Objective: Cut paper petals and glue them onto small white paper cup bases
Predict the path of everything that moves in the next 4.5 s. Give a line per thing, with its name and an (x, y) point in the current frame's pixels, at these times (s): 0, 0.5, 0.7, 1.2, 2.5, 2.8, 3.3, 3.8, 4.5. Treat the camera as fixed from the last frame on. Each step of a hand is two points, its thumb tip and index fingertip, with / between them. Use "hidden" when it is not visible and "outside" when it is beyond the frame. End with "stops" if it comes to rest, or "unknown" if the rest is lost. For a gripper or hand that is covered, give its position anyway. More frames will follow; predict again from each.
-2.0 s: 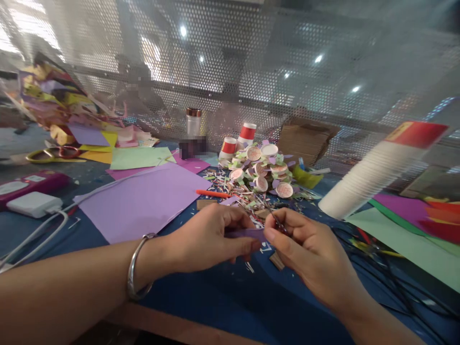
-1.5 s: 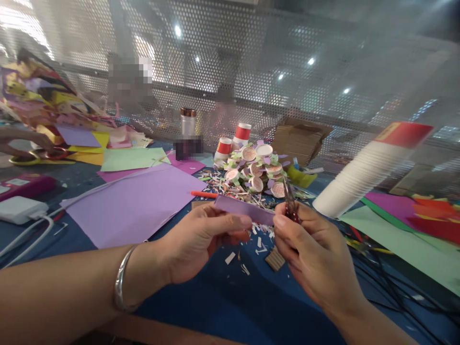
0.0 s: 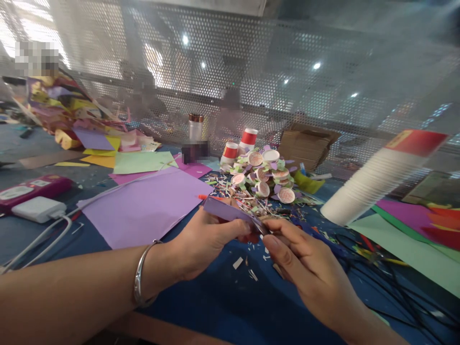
purple paper strip: (231, 213) (232, 214) (234, 212) (237, 219) (253, 247) (258, 243) (248, 221) (251, 225) (259, 246)
dark red thread snips: (267, 231) (268, 231) (267, 228) (278, 230) (284, 222) (279, 227) (280, 233) (274, 236) (269, 229)
left hand: (258, 227)/(253, 229) (260, 226)/(261, 232) (261, 226)/(260, 230) (268, 229)/(264, 234) (267, 250)/(253, 245) (254, 252)/(249, 257) (258, 220)/(253, 229) (258, 214)/(249, 233) (274, 225)/(263, 245)
right hand: (263, 238)/(249, 233) (267, 237)/(252, 234) (267, 234)/(256, 237) (265, 229)/(262, 235) (268, 226)/(268, 234) (266, 231)/(263, 235) (265, 234)/(265, 245) (258, 239)/(261, 251) (260, 232)/(259, 241)

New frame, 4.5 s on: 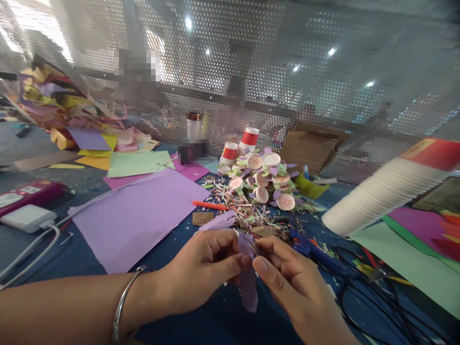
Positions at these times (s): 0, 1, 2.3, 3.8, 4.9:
purple paper strip: (247, 273) (251, 281) (241, 255) (233, 246) (229, 239)
dark red thread snips: (260, 252) (262, 254) (272, 253) (262, 274) (256, 285)
left hand: (263, 254)/(252, 272) (264, 263)/(251, 278) (251, 259)/(239, 270) (241, 250)/(237, 261) (238, 244)/(227, 252)
right hand: (249, 259)/(249, 262) (254, 255)/(249, 263) (255, 251)/(259, 258) (256, 255)/(261, 282) (246, 295)/(250, 288)

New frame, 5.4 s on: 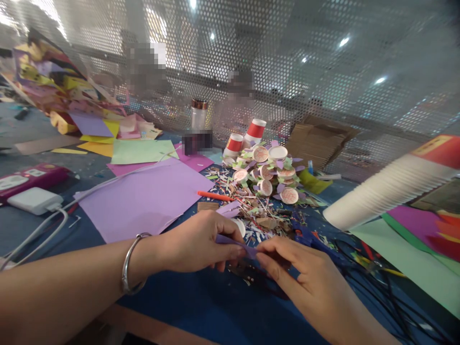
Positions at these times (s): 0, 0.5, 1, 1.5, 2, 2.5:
purple paper strip: (241, 247) (247, 227) (234, 265) (227, 279) (235, 293) (236, 292)
purple paper strip: hidden hidden (230, 268) (222, 280) (207, 298) (203, 260)
left hand: (248, 252)/(240, 258) (252, 223)/(238, 232) (238, 257)/(227, 261) (238, 275)/(217, 278) (222, 276)/(201, 288) (228, 338)/(239, 318)
right hand: (258, 252)/(256, 263) (252, 249)/(257, 270) (282, 237)/(278, 256) (268, 281)/(272, 282) (275, 276)/(285, 290) (258, 285)/(239, 278)

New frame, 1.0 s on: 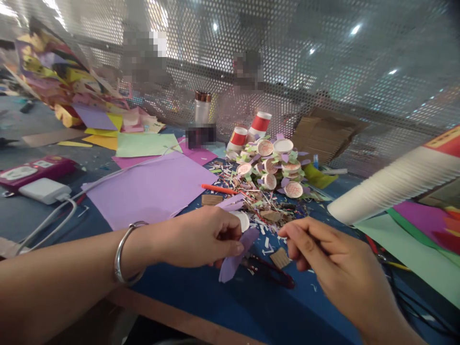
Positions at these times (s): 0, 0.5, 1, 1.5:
purple paper strip: (239, 254) (232, 267) (239, 280) (240, 280)
purple paper strip: (234, 257) (226, 268) (212, 285) (207, 249)
left hand: (242, 247)/(231, 250) (242, 263)/(222, 266) (227, 264)/(206, 275) (233, 321)/(243, 303)
right hand: (287, 228)/(283, 246) (271, 270)/(275, 272) (279, 265)/(288, 279) (262, 273)/(243, 267)

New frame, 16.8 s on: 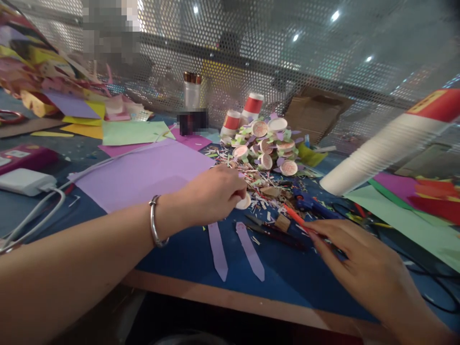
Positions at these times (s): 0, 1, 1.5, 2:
purple paper strip: (250, 251) (253, 255) (270, 207) (278, 193)
dark red thread snips: (277, 235) (311, 231) (315, 249) (299, 239)
orange-red marker: (305, 225) (288, 216) (288, 216) hidden
left hand: (237, 195)/(241, 202) (248, 244)/(244, 230) (254, 203)/(253, 200) (264, 196)/(257, 200)
right hand: (313, 235)/(304, 228) (295, 227)/(294, 231) (311, 230)/(307, 236) (298, 232)/(289, 235)

